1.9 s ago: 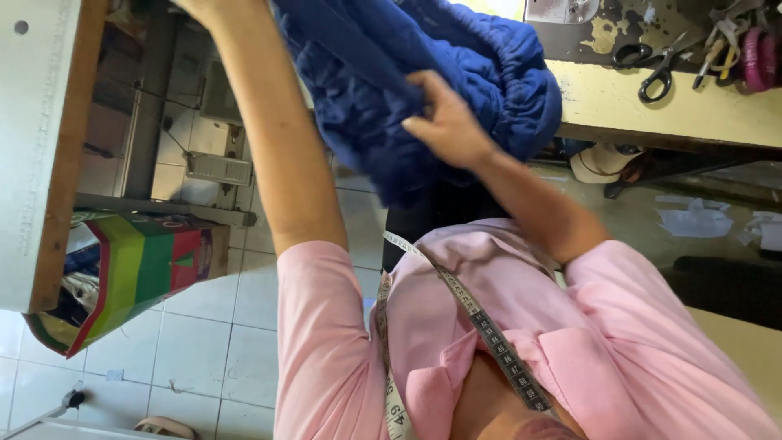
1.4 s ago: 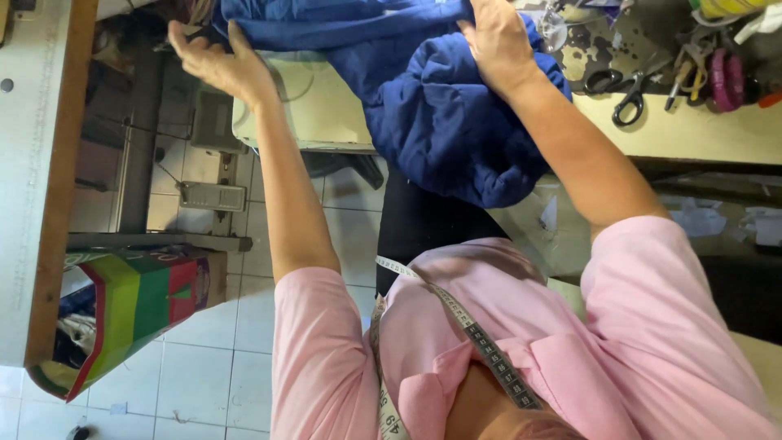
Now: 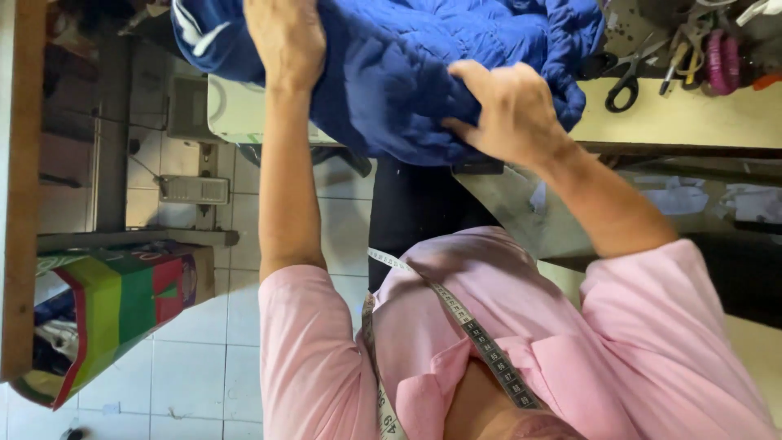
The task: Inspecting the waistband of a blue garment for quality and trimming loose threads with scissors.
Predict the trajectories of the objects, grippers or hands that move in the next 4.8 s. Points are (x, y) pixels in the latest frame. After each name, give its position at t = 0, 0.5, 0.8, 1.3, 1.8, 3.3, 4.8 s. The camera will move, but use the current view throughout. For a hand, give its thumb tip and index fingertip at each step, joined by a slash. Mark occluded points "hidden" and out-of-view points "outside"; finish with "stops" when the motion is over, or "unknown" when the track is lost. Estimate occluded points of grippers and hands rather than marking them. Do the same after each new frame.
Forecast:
blue garment with white trim: (397, 67) (417, 48) (408, 51) (409, 42) (405, 41) (407, 41) (417, 24)
left hand: outside/(304, 1) outside outside/(390, 4) (394, 10)/(407, 2) outside/(408, 1) outside/(397, 2) (393, 48)/outside
right hand: (443, 123)/(456, 75) (491, 95)/(492, 12) (422, 48)/(422, 33) (424, 1)/outside outside outside unknown

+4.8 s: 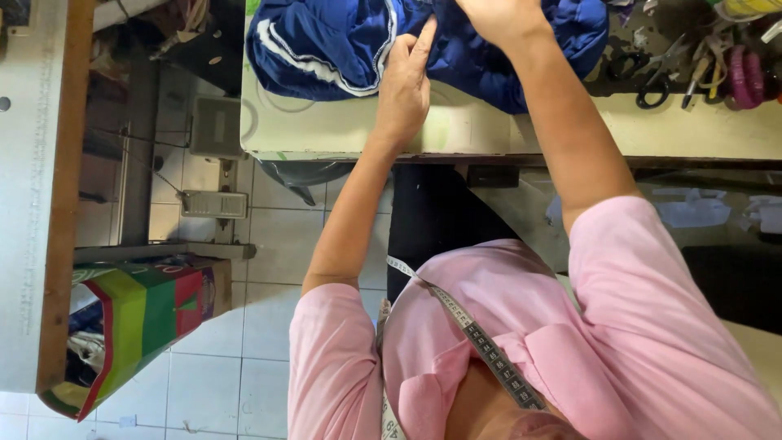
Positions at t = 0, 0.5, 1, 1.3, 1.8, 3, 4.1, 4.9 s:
blue garment with white trim: (440, 49) (413, 37) (445, 44) (450, 45) (443, 42) (435, 28) (453, 6) (433, 42)
black-handled scissors: (654, 67) (654, 67) (654, 67) (654, 67) (654, 67) (654, 67) (654, 67) (649, 50)
left hand: (416, 71)/(429, 20) (427, 85)/(438, 90) (433, 8)/outside (434, 7)/outside (440, 7)/(424, 25) outside (581, 28)/(580, 28) (633, 73)/(643, 66)

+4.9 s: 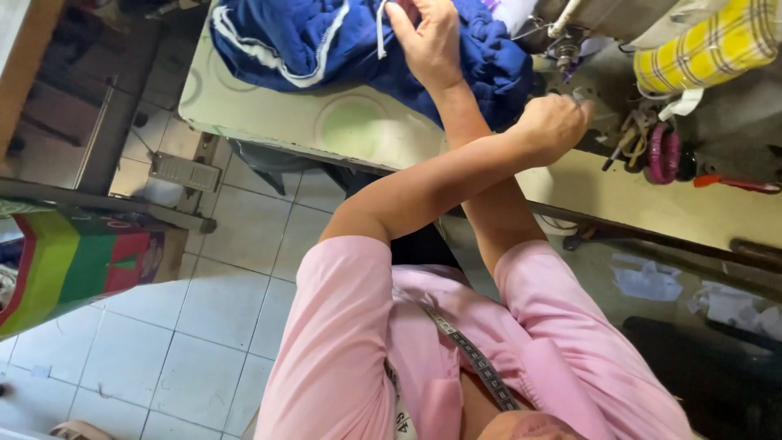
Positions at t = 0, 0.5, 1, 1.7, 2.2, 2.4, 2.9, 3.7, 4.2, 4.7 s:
blue garment with white trim: (360, 49) (351, 50) (374, 41) (343, 43) (337, 42) (335, 42) (332, 45) (335, 40) (341, 43) (342, 44)
black-handled scissors: (582, 100) (526, 146) (344, 19) (354, 60) (338, 60) (338, 62) (345, 64) (343, 61) (356, 64) (356, 66)
left hand: (565, 118)/(575, 113) (495, 155)/(521, 112) (357, 41)/(350, 34) (365, 85)/(362, 76) (343, 67)/(358, 80) (346, 70)/(359, 81) (352, 67)/(363, 82) (343, 74)/(361, 83) (365, 83)/(371, 82) (365, 80)/(368, 79)
right hand: (389, 4)/(401, 21) outside/(390, 4) outside/(371, 1) (362, 4)/(369, 5) (361, 7)/(367, 8) (359, 8)/(365, 10) (357, 9)/(365, 6) (358, 2)/(363, 4) (365, 6)/(371, 6) (363, 14)/(367, 15)

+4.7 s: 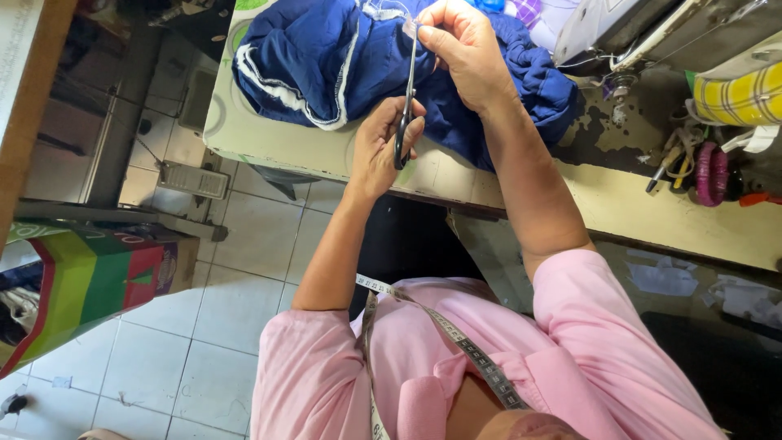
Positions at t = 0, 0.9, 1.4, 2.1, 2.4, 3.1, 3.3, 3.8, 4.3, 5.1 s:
blue garment with white trim: (391, 71) (392, 84) (371, 67) (422, 66) (424, 62) (426, 69) (428, 70) (429, 68) (425, 70) (425, 82)
black-handled scissors: (408, 98) (341, 63) (411, 93) (388, 19) (380, 9) (383, 16) (386, 16) (384, 13) (374, 21) (365, 63)
left hand: (420, 116)/(419, 111) (368, 76)/(350, 62) (419, 98)/(418, 94) (418, 32)/(394, 26) (415, 14)/(392, 11) (423, 23)/(398, 22) (426, 20)/(400, 19) (423, 19)/(397, 16) (408, 26)/(393, 23) (406, 61)/(385, 66)
right hand: (416, 38)/(421, 40) (395, 50)/(401, 47) (398, 66)/(418, 54) (436, 26)/(442, 32) (433, 16)/(440, 24) (441, 12)/(442, 14) (441, 10)/(446, 17) (438, 14)/(443, 13) (423, 28)/(435, 13) (408, 40)/(427, 27)

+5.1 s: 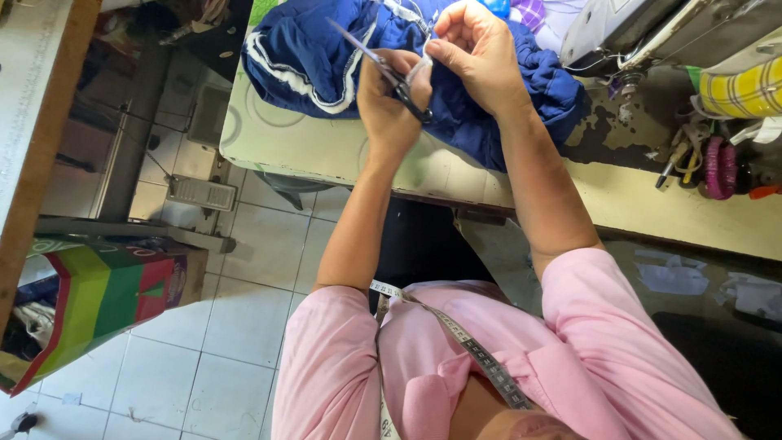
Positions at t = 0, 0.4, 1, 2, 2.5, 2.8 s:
blue garment with white trim: (440, 86) (421, 76) (410, 64) (394, 65) stops
black-handled scissors: (384, 68) (357, 42) (368, 3) (396, 80) (398, 78) (405, 77)
left hand: (423, 65)/(403, 71) (384, 38)/(367, 36) (396, 1)/(376, 2) (416, 91)/(408, 110) (412, 88)/(410, 110) (426, 88)/(414, 108)
right hand: (423, 46)/(440, 34) (436, 37)/(443, 35) (432, 20)/(431, 22) (426, 32)/(430, 32) stops

